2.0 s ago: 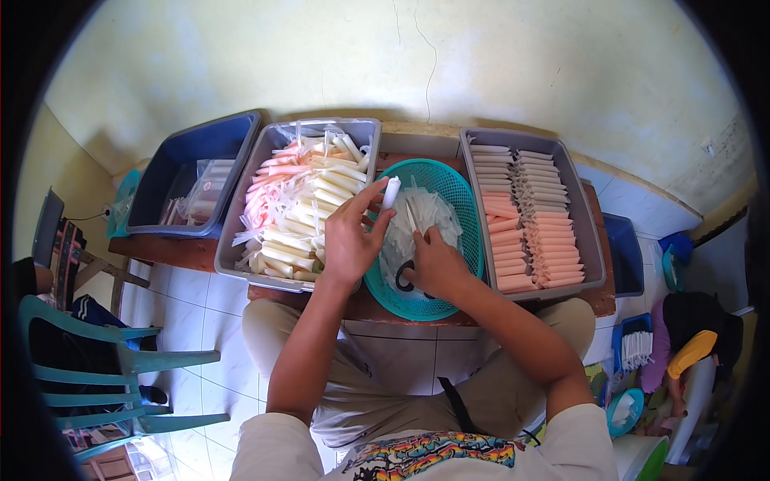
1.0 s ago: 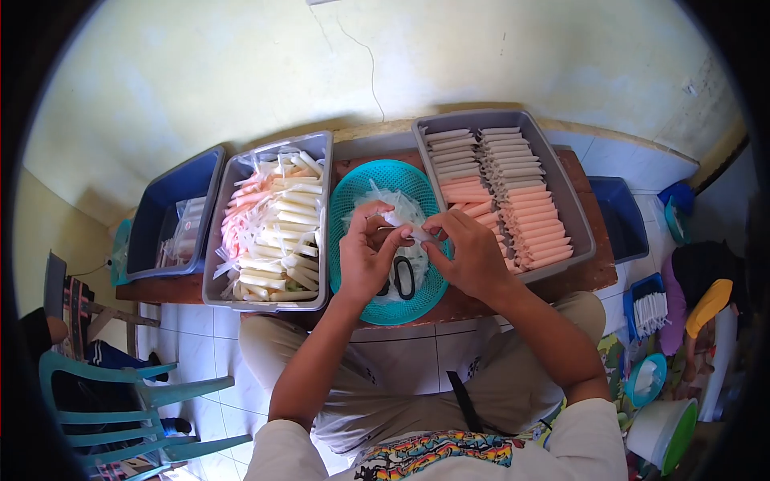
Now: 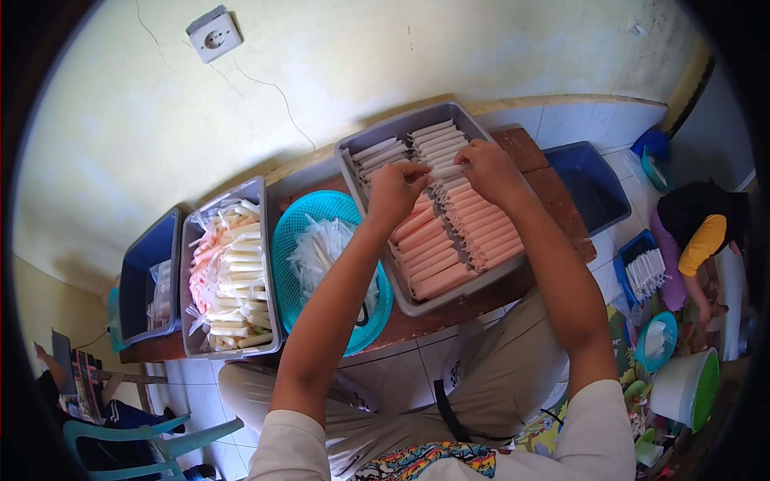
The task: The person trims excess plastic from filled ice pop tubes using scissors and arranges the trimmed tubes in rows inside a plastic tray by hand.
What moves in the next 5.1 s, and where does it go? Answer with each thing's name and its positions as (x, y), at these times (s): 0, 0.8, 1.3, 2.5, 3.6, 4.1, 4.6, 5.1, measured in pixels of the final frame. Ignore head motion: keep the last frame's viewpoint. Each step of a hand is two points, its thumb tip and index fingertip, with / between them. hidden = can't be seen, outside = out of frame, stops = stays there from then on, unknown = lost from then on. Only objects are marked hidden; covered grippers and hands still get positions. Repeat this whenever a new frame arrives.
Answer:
left hand: (430, 180)/(426, 168) (443, 190)/(438, 177) (443, 193)/(441, 178) (421, 177)/(419, 172) (395, 183)/(379, 158) (398, 185)/(384, 163) (392, 167)/(378, 141) (388, 155)/(374, 137)
right hand: (468, 164)/(462, 163) (475, 161)/(473, 164) (475, 163)/(471, 165) (469, 168)/(467, 163) (403, 151)/(402, 148) (403, 153)/(401, 150) (408, 148)/(406, 142) (400, 171)/(397, 149)

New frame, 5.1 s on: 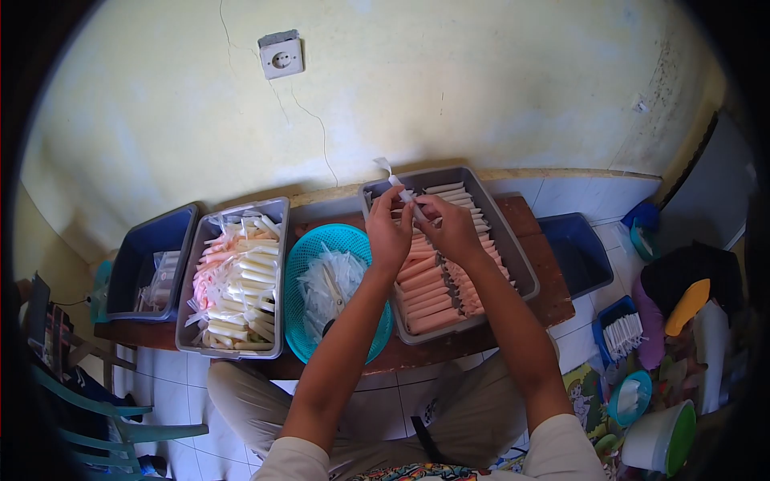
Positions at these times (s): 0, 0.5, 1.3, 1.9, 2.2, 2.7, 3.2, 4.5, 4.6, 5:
white ice pop tube: (405, 196) (359, 221) (327, 273) (325, 274) (318, 275) (303, 269) (302, 267) (274, 261) (274, 264) (287, 274)
left hand: (409, 204)/(401, 186) (363, 234)/(353, 214) (322, 287)/(321, 265) (319, 288)/(319, 269) (311, 290)/(309, 272) (299, 285)/(294, 267) (300, 281)/(295, 263) (268, 276)/(264, 259) (268, 278)/(265, 261) (277, 286)/(277, 269)
right hand: (417, 220)/(418, 201) (376, 256)/(369, 227) (349, 246)/(351, 245) (364, 232)/(361, 232) (357, 237)/(356, 234) (349, 269)/(353, 251) (336, 334)/(347, 305) (325, 347)/(331, 290) (319, 346)/(329, 291) (313, 337)/(318, 278)

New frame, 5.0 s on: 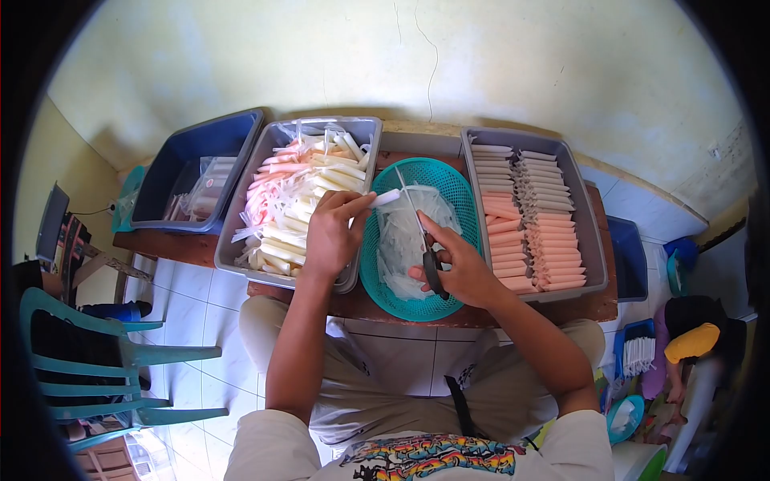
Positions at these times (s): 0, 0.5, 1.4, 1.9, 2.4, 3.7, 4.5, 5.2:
white ice pop tube: (380, 201) (386, 204) (387, 205) (385, 205) (385, 204) (392, 204) (441, 207) (539, 190)
left hand: (366, 213)/(372, 193) (371, 215)/(379, 197) (372, 217)/(381, 199) (372, 216)/(378, 199) (372, 216)/(376, 198) (383, 218)/(386, 197) (426, 228)/(431, 209) (539, 193)/(540, 179)
right hand: (406, 279)/(417, 214) (409, 271)/(423, 212) (408, 274)/(424, 218) (408, 270)/(424, 218) (415, 266)/(425, 221) (415, 270)/(423, 232) (436, 218)/(439, 211) (540, 203)/(543, 191)

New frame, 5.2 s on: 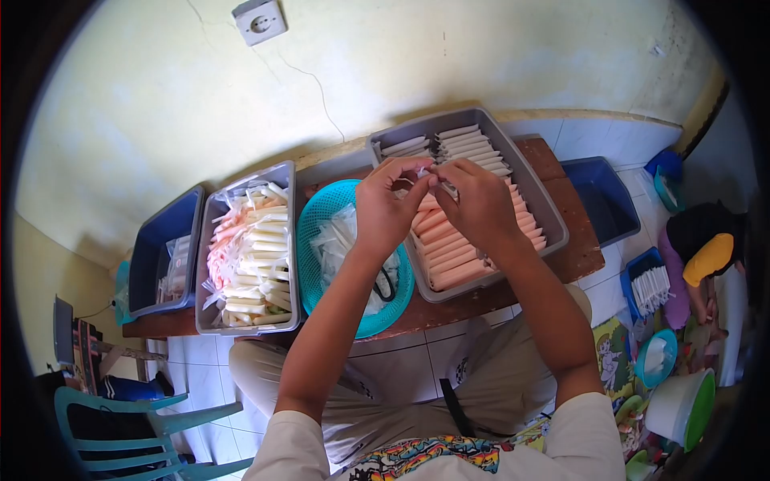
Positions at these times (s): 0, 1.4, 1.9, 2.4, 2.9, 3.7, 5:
white ice pop tube: (427, 176) (478, 185) (479, 184) (481, 185) (483, 183) (474, 185) hidden
left hand: (430, 178)/(427, 163) (466, 204)/(471, 189) (469, 211)/(472, 192) (468, 213)/(470, 194) (471, 202)/(471, 186) (450, 184)/(449, 175) (436, 201)/(430, 197)
right hand: (435, 187)/(435, 174) (496, 172)/(492, 177) (497, 171)/(493, 176) (498, 172)/(495, 177) (502, 176)/(496, 168) (485, 184)/(484, 171) (456, 207)/(452, 206)

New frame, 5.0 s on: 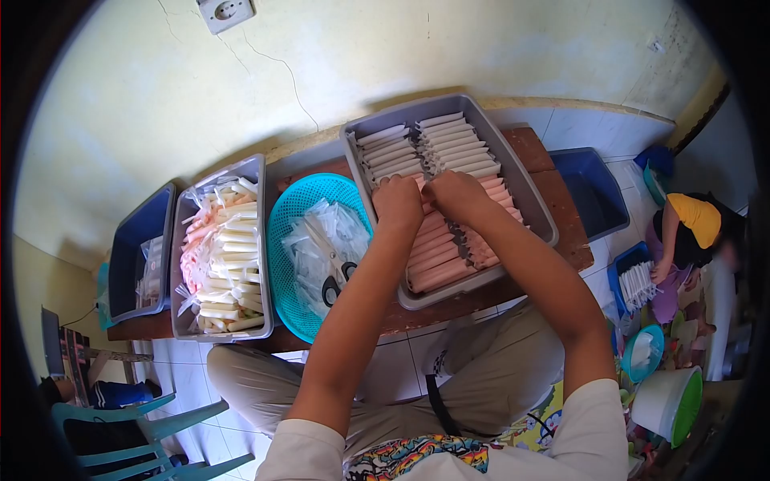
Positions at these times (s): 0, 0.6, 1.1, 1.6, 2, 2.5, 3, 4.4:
pink ice pop tube: (417, 183) (426, 189) (432, 177) (426, 159) (361, 179) (298, 231) (277, 235) (267, 235)
left hand: (416, 195)/(409, 191) (432, 204)/(414, 193) (441, 175)/(428, 161) (423, 166)/(411, 144) (363, 189)/(358, 173) (302, 241)/(295, 222) (279, 248)/(272, 223) (266, 247)/(260, 230)
right hand: (437, 202)/(433, 200) (439, 205)/(437, 198) (434, 191)/(435, 179) (420, 176)/(432, 160) (364, 199)/(375, 171) (305, 217)/(308, 206) (292, 197)/(296, 201) (335, 291)/(335, 241)

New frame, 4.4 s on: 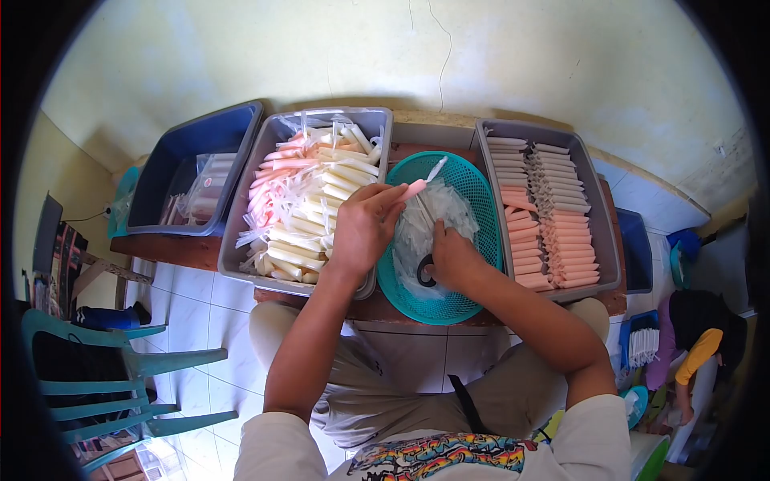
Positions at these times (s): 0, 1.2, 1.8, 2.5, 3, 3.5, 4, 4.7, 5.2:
black-handled scissors: (434, 233) (453, 219) (449, 218) (446, 226) (447, 222) (436, 227) (432, 238) (441, 246) (441, 246)
pink ice pop tube: (408, 192) (389, 172) (405, 184) (402, 190) (402, 185) (410, 183) (425, 193) (434, 202) (511, 216)
left hand: (400, 205)/(403, 185) (383, 183)/(383, 164) (394, 194)/(398, 177) (392, 196)/(400, 180) (390, 196)/(398, 179) (399, 195)/(402, 171) (421, 205)/(425, 173) (438, 212)/(436, 192) (510, 225)/(506, 206)
right hand: (430, 271)/(443, 223) (442, 274)/(452, 205) (436, 265)/(447, 196) (434, 267)/(442, 209) (430, 260)/(444, 207) (434, 269)/(437, 220) (440, 265)/(438, 227) (457, 247)/(460, 207) (523, 228)/(528, 212)

